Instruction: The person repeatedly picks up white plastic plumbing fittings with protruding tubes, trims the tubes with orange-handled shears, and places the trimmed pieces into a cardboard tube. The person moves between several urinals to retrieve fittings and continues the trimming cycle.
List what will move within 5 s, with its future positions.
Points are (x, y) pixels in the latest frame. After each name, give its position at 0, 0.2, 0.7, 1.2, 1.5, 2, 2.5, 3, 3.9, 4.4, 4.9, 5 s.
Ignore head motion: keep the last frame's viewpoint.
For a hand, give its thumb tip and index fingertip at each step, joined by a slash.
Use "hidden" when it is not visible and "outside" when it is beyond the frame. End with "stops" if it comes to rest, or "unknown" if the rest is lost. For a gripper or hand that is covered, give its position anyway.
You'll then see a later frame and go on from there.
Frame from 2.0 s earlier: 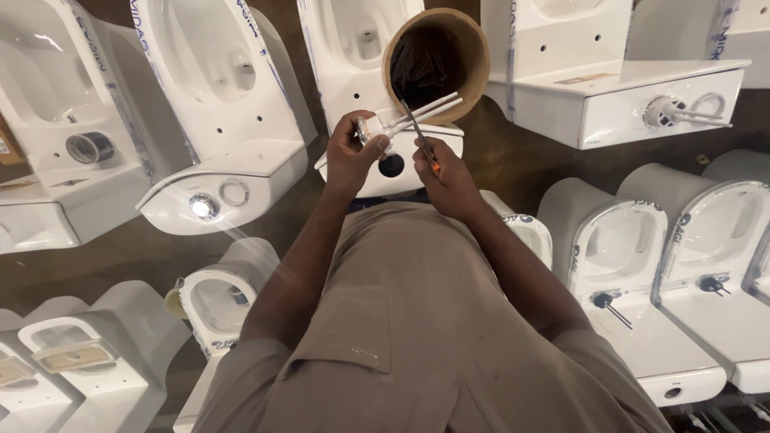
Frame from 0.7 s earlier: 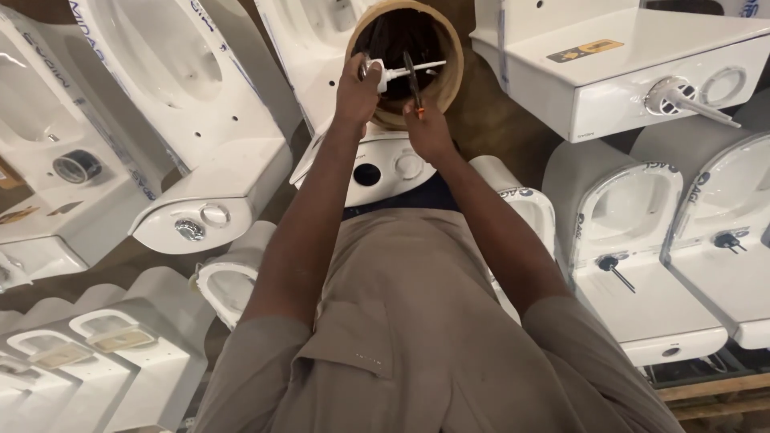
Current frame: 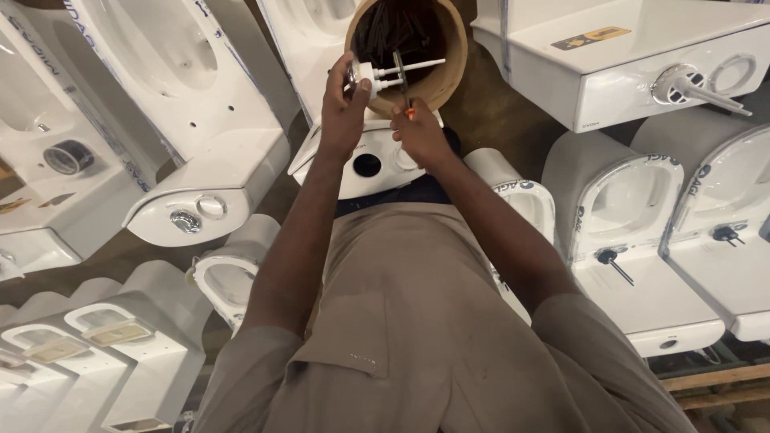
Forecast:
orange-handled shears: (405, 91) (407, 88) (409, 78) (439, 118) (459, 148) (441, 212) (372, 222) (346, 190) (345, 193) (573, 203) (694, 225) (705, 213)
wide cardboard tube: (405, 51) (405, 51) (405, 51) (405, 51) (405, 51) (405, 51) (405, 51) (405, 51) (405, 51) (391, 49) outside outside
white fitting with chrome button: (367, 79) (368, 79) (371, 61) (376, 108) (349, 169) (364, 173) (367, 169) (366, 166) (366, 167) (375, 171) stops
left hand: (366, 82)/(350, 55) (370, 80)/(354, 54) (375, 61)/(356, 36) (397, 129)/(355, 87) (374, 177)/(337, 161) (383, 190)/(347, 179) (368, 195)/(358, 170) (357, 181)/(353, 164) (362, 183)/(353, 162) (362, 90)/(348, 79) (514, 25)/(514, 9) outside
right hand: (394, 109)/(397, 113) (395, 106)/(398, 110) (397, 90)/(400, 103) (428, 133)/(432, 139) (452, 165)/(454, 168) (431, 230)/(435, 221) (371, 246)/(379, 220) (352, 217)/(357, 188) (349, 222)/(356, 193) (559, 225)/(567, 211) (679, 235)/(679, 230) (688, 229)/(689, 222)

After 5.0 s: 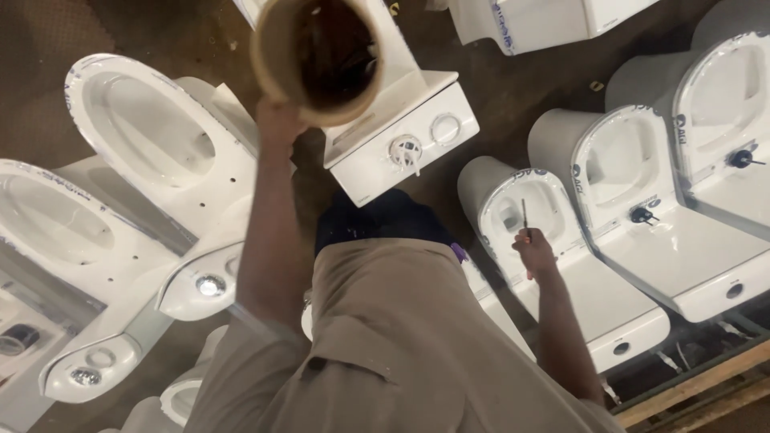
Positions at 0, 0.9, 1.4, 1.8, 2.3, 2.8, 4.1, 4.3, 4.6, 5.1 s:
orange-handled shears: (526, 226) (458, 38) (445, 92) (486, 85) (474, 165) (474, 152) (466, 117) (448, 109) (432, 99) (407, 76)
wide cardboard tube: (318, 58) (382, 34) stops
white fitting with chrome button: (405, 150) (405, 150) (399, 150) (385, 145) (395, 147) (406, 136) (348, 127) (352, 119) (356, 108) (355, 101)
left hand: (296, 110)/(294, 102) (377, 156)/(374, 140) (410, 159)/(389, 134) (399, 159)/(378, 137) (392, 162)/(386, 142) (416, 147)/(400, 126) (347, 130)/(337, 115) (349, 118)/(343, 106) (353, 106)/(345, 96) (351, 94)/(343, 88)
right hand: (515, 246)/(521, 237) (478, 69)/(464, 37) (451, 123)/(439, 106) (473, 102)/(465, 92) (438, 140)/(428, 138) (433, 124)/(427, 125) (473, 146)/(460, 139) (459, 133)/(448, 119) (442, 126)/(426, 109) (420, 111)/(406, 90)

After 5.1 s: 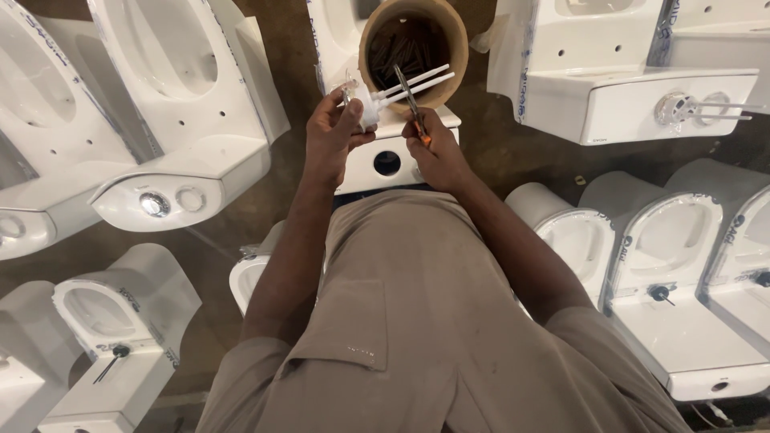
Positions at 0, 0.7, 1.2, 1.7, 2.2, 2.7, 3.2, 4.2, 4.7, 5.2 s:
orange-handled shears: (413, 107) (421, 71) (422, 73) (412, 73) (417, 62) (421, 79) (472, 125) (409, 201) (370, 182) (374, 181)
white fitting with chrome button: (362, 103) (384, 61) (376, 57) (377, 61) (380, 57) (385, 66) (373, 156) (388, 168) stops
left hand: (356, 101)/(354, 90) (378, 45)/(383, 58) (370, 47)/(375, 53) (373, 58)/(365, 44) (379, 53)/(372, 42) (394, 74)/(374, 50) (394, 157)/(367, 132) (392, 187)/(386, 159) (380, 173)/(385, 154) (376, 185)/(380, 159)
right hand: (411, 142)/(407, 118) (415, 92)/(416, 93) (416, 93)/(420, 96) (404, 95)/(407, 94) (408, 81)/(406, 89) (413, 98)/(415, 101) (468, 146)/(469, 145) (404, 220)/(413, 209) (370, 205)/(386, 174) (370, 207)/(388, 173)

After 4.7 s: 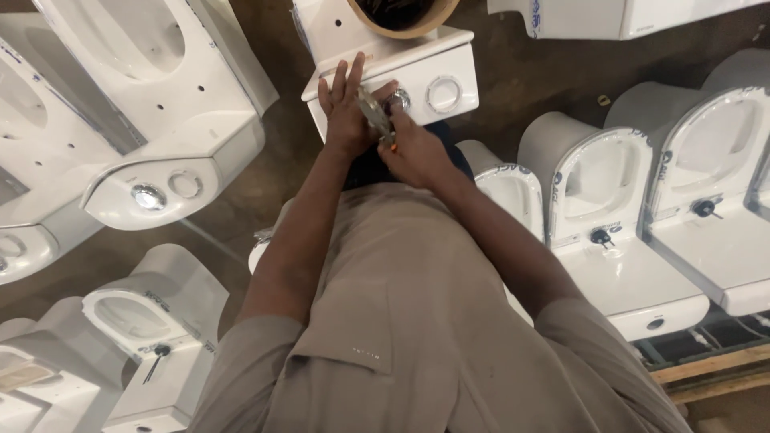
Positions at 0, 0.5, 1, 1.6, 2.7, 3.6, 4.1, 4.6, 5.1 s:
orange-handled shears: (379, 120) (384, 118) (384, 118) (464, 142) (454, 57) (423, 16) outside outside outside
white fitting with chrome button: (396, 101) (397, 101) (397, 100) (397, 101) (360, 62) (368, 41) outside outside outside
left hand: (389, 110)/(391, 85) (386, 126)/(386, 92) (386, 126)/(385, 94) (406, 129)/(392, 85) (375, 79)/(338, 26) (378, 46)/outside outside outside outside
right hand: (384, 148)/(396, 107) (385, 149)/(399, 106) (381, 147)/(395, 106) (442, 158)/(451, 132) (453, 82)/(446, 63) (426, 47)/(422, 31) (425, 6)/outside (423, 24)/(428, 15) outside/(406, 2)

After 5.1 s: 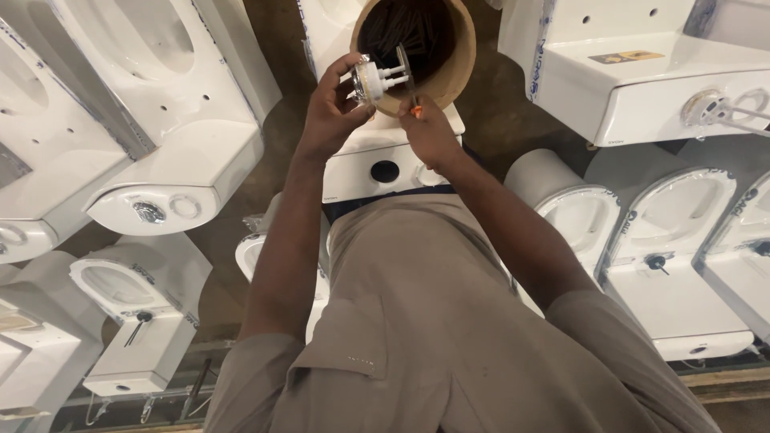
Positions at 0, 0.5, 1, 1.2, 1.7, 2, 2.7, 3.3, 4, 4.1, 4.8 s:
orange-handled shears: (410, 84) (414, 88) (445, 193) (421, 213) (371, 197) (367, 205) (374, 211) (604, 247) (675, 255) (682, 251) outside
wide cardboard tube: (413, 51) (413, 51) (413, 51) (413, 51) (413, 51) (413, 51) (413, 51) (410, 24) outside outside outside
white fitting with chrome button: (371, 81) (372, 89) (386, 175) (385, 177) (386, 177) (387, 180) (388, 179) (393, 174) stops
left hand: (372, 111)/(360, 59) (378, 122)/(357, 76) (395, 199)/(375, 168) (387, 198)/(374, 169) (384, 192)/(383, 170) (380, 187)/(386, 170) (382, 192)/(385, 171) (408, 80)/(403, 76) (740, 5)/outside (754, 5)/(732, 2) (737, 133)/(764, 93)
right hand: (400, 113)/(402, 111) (406, 111)/(408, 112) (434, 212)/(438, 204) (412, 232)/(419, 222) (367, 224)/(386, 191) (361, 228)/(378, 197) (372, 231)/(382, 211) (591, 249)/(591, 249) (664, 254)/(657, 253) (671, 254)/(663, 253) outside

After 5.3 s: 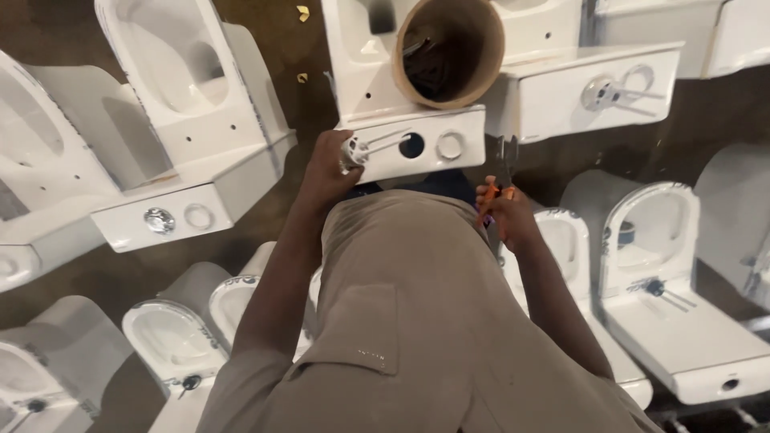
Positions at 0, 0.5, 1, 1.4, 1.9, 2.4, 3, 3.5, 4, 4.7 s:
orange-handled shears: (504, 178) (470, 186) (450, 150) (440, 118) (432, 109) (451, 79) (456, 75) (449, 61) (451, 61) (472, 83)
white fitting with chrome button: (356, 150) (375, 159) (382, 117) (389, 104) (387, 98) (418, 68) (413, 53) (414, 52) (418, 51) (424, 70)
left hand: (360, 170)/(351, 133) (385, 182)/(371, 139) (402, 133)/(384, 97) (408, 119)/(389, 80) (405, 114)/(387, 74) (421, 60)/(411, 45) (422, 42)/(408, 26) (425, 50)/(410, 23) (429, 52)/(415, 22) (446, 80)/(426, 35)
right hand: (491, 200)/(489, 179) (459, 211)/(462, 192) (445, 171)/(445, 147) (436, 144)/(435, 121) (427, 133)/(428, 117) (441, 102)/(444, 98) (448, 93)/(451, 93) (437, 77)/(436, 82) (439, 79)/(439, 82) (461, 102)/(461, 103)

